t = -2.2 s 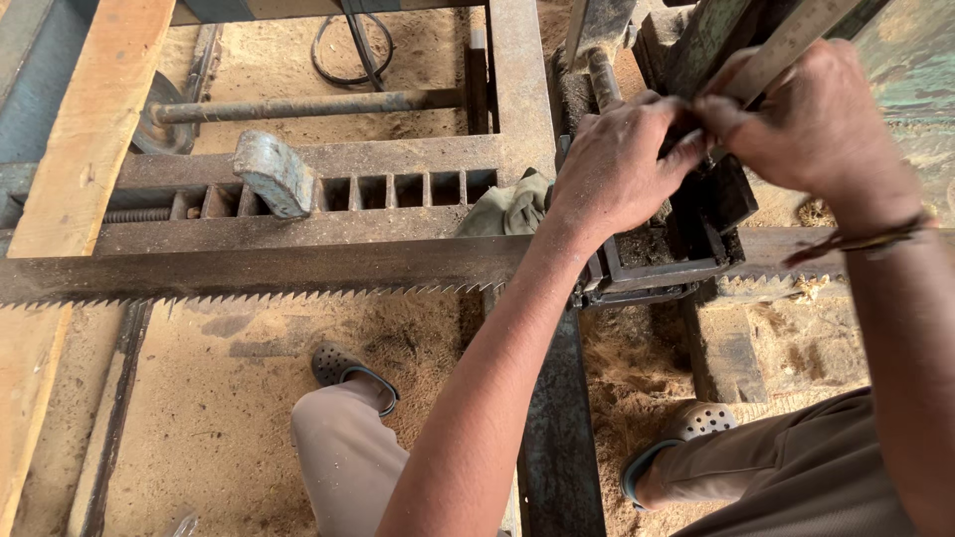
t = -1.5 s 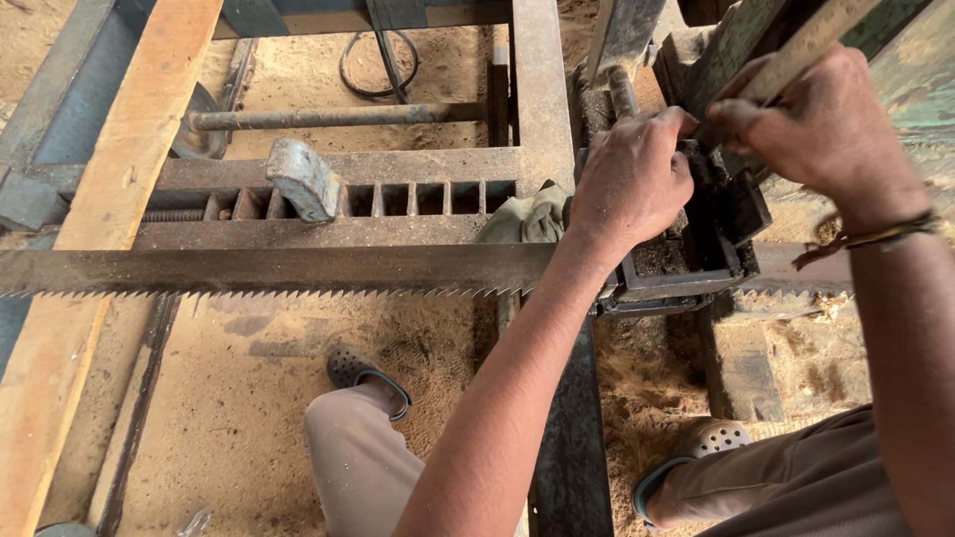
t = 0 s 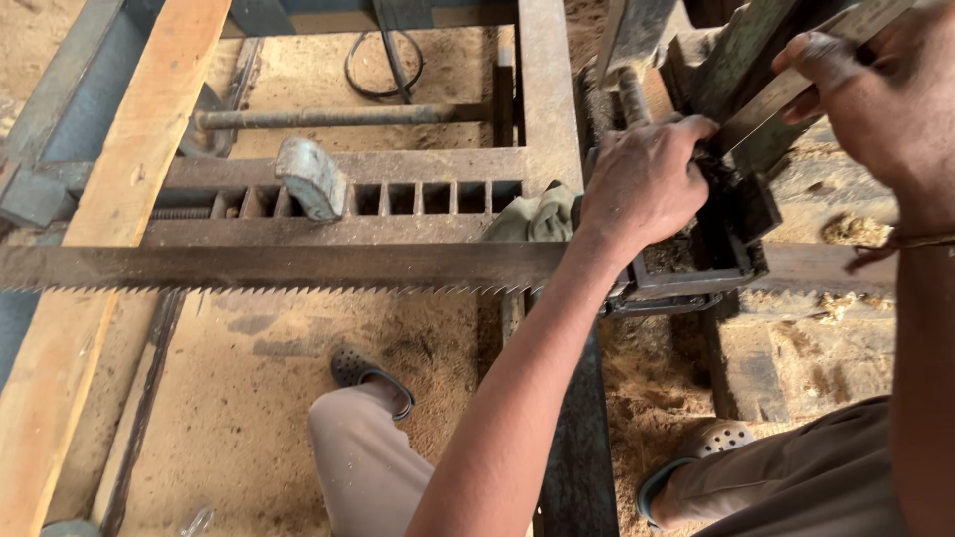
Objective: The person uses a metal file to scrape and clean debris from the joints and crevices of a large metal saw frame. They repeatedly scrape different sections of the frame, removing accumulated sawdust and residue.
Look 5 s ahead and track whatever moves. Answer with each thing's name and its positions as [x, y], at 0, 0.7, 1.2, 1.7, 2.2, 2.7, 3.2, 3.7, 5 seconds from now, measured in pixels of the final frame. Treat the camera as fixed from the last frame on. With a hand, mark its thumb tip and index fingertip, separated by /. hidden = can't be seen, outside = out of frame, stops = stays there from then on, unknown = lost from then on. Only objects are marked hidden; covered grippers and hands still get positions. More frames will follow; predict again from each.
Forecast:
long flat steel ruler used as a file: [836, 48] [823, 51] [793, 41] [773, 59] [751, 48] [792, 82] [807, 67] [825, 74] [805, 74]
left hand: [687, 169]/[706, 129] [685, 171]/[715, 127] [707, 155]/[725, 100] [690, 160]/[708, 112] [701, 168]/[706, 128] [709, 161]/[731, 117] [699, 154]/[721, 117] [709, 154]/[743, 109] [718, 158]/[740, 112]
right hand: [803, 27]/[793, 42] [823, 22]/[794, 41] [772, 15]/[762, 43] [779, 20]/[759, 41] [751, 31]/[765, 59] [792, 25]/[773, 42] [789, 58]/[771, 79] [853, 32]/[823, 59] [825, 34]/[806, 40]

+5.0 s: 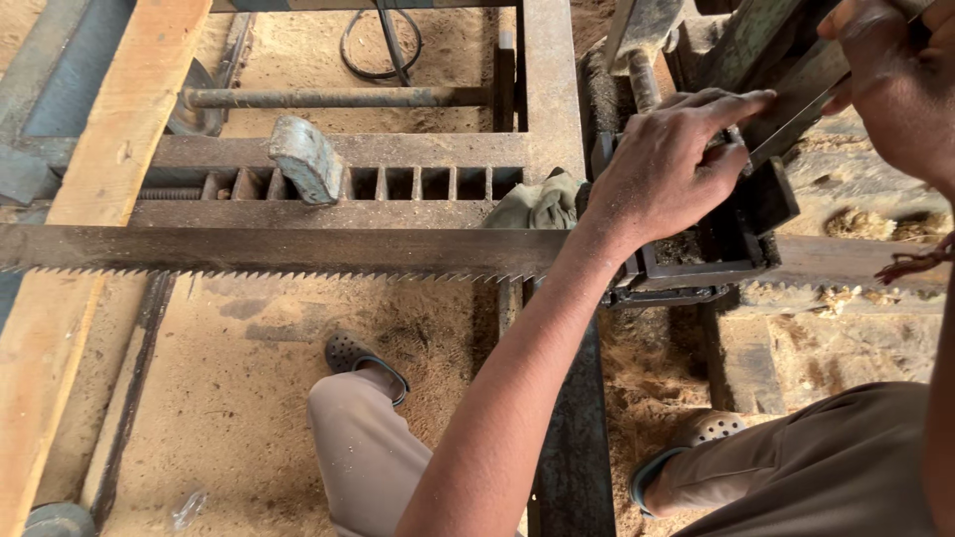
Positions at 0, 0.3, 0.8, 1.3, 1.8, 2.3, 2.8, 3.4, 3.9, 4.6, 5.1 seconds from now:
long flat steel ruler used as a file: [828, 63] [805, 66] [802, 81] [848, 50] [847, 73] [865, 64] [825, 27] [836, 37] [843, 34] outside [928, 122]
left hand: [734, 149]/[760, 101] [731, 142]/[757, 91] [736, 145]/[761, 100] [723, 151]/[743, 115] [738, 149]/[768, 102] [732, 154]/[760, 117] [718, 156]/[721, 148] [709, 148]/[721, 105] [709, 143]/[715, 102] [689, 151]/[691, 130] [689, 151]/[693, 134]
right hand: [854, 21]/[831, 27] [820, 23]/[795, 40] [797, 34]/[789, 67] [838, 51]/[806, 71] [856, 57]/[840, 57] [863, 47]/[827, 60] [762, 97]/[781, 111] [798, 40]/[800, 93] [769, 78]/[777, 101] outside [786, 143]/[779, 151]

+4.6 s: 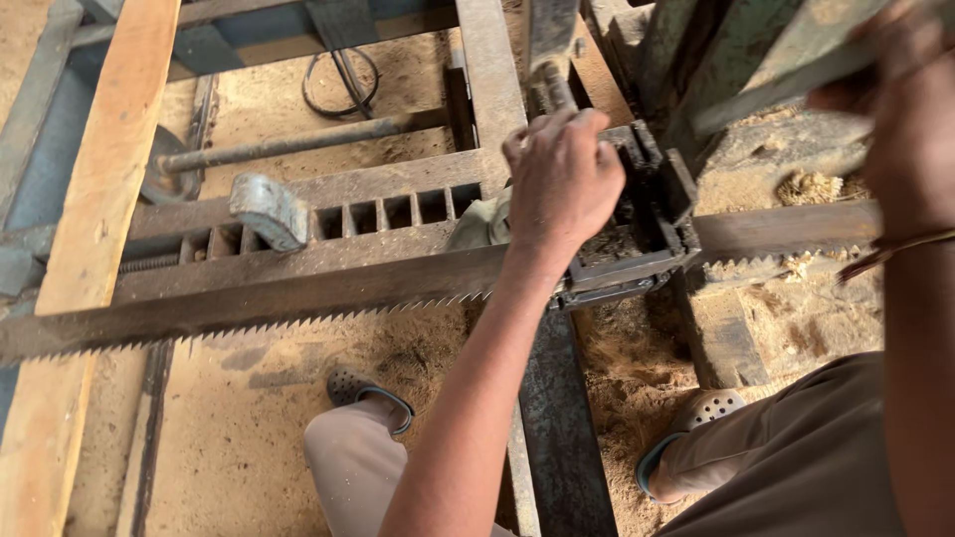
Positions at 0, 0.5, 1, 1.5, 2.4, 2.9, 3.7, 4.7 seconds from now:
long flat steel ruler used as a file: [836, 64] [811, 91] [779, 104] [789, 121] [799, 125] [800, 131] [802, 83] [688, 31]
right hand: [863, 44]/[836, 55] [694, 128]/[690, 136] [690, 126]/[685, 130] [691, 136]/[689, 142] [701, 143]/[693, 150] [701, 147]/[694, 149] [675, 148]/[675, 155] [653, 123]/[649, 82]

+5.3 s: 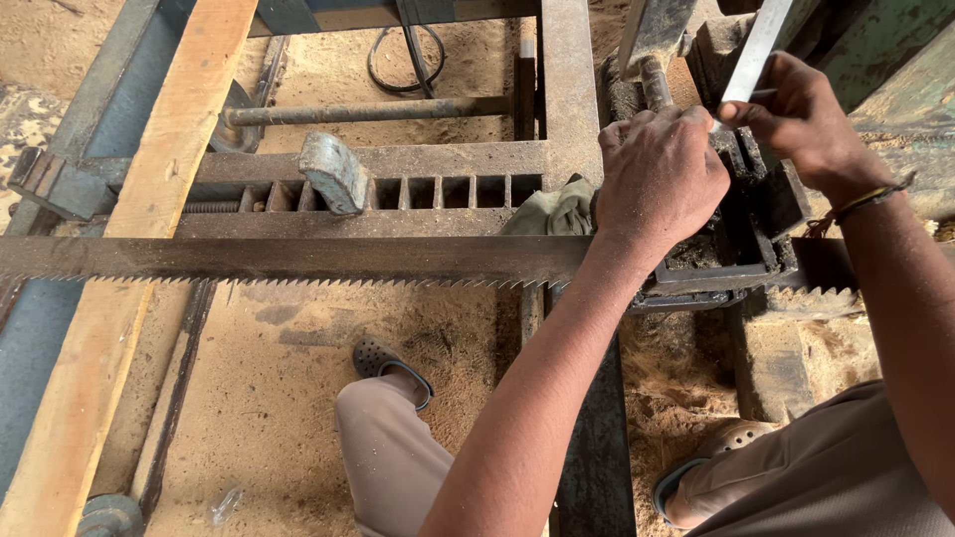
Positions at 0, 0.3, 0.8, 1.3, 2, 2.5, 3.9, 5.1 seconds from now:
long flat steel ruler used as a file: [760, 42] [747, 45] [722, 51] [749, 49] [747, 50] [789, 38] [924, 99] outside
left hand: [697, 151]/[703, 131] [700, 151]/[705, 130] [701, 154]/[705, 133] [695, 151]/[699, 140] [693, 155]/[702, 136] [696, 153]/[697, 148] [694, 152]/[696, 142] [670, 163]/[683, 134]
right hand: [725, 115]/[736, 91] [720, 110]/[727, 89] [738, 158]/[717, 124] [737, 159]/[721, 126] [749, 148]/[737, 123] [753, 117]/[763, 106] [773, 133]/[755, 131] [775, 178]/[758, 176]

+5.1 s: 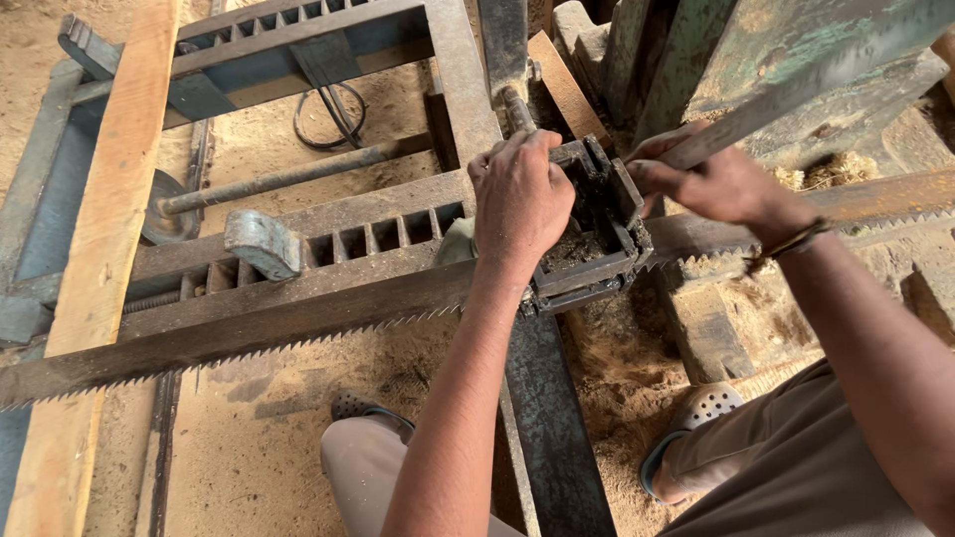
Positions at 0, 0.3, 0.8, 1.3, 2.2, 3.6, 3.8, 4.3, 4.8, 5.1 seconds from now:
long flat steel ruler used as a file: [813, 78] [824, 86] [839, 159] [850, 149] [851, 173] [827, 138] [827, 129] [825, 149] [809, 136] [819, 137]
left hand: [548, 172]/[552, 144] [550, 171]/[555, 142] [571, 175]/[578, 164] [577, 175]/[591, 178] [574, 173]/[596, 154] [568, 180]/[592, 144] [576, 182]/[591, 126] [572, 189]/[589, 135] stops
right hand: [641, 167]/[632, 166] [660, 162]/[647, 169] [708, 188]/[692, 184] [723, 157]/[691, 164] [670, 195]/[659, 191] [649, 154]/[643, 144] [653, 144]/[642, 138] [665, 162]/[652, 157] [647, 163]/[634, 154] [652, 169]/[639, 154]

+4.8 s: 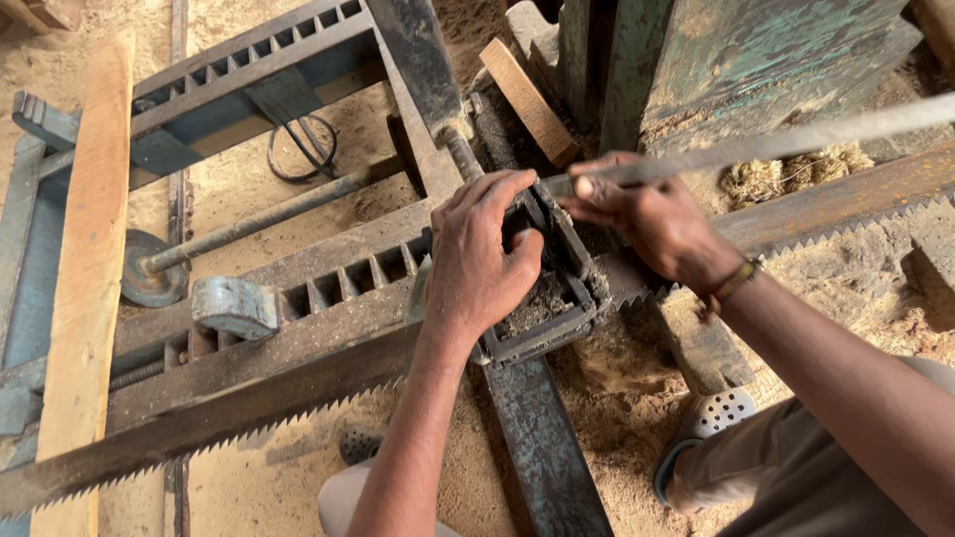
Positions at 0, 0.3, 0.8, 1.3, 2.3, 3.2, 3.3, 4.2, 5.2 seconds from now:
long flat steel ruler used as a file: [768, 145] [779, 146] [763, 131] [786, 161] [781, 158] [788, 131] [792, 141] [796, 129] [794, 132]
right hand: [601, 189]/[585, 181] [606, 196]/[590, 181] [596, 173]/[582, 165] [619, 202]/[607, 200] [606, 209]/[603, 201] [604, 216]/[604, 199] [611, 217]/[613, 204] [601, 228]/[600, 218] [614, 221]/[606, 213]

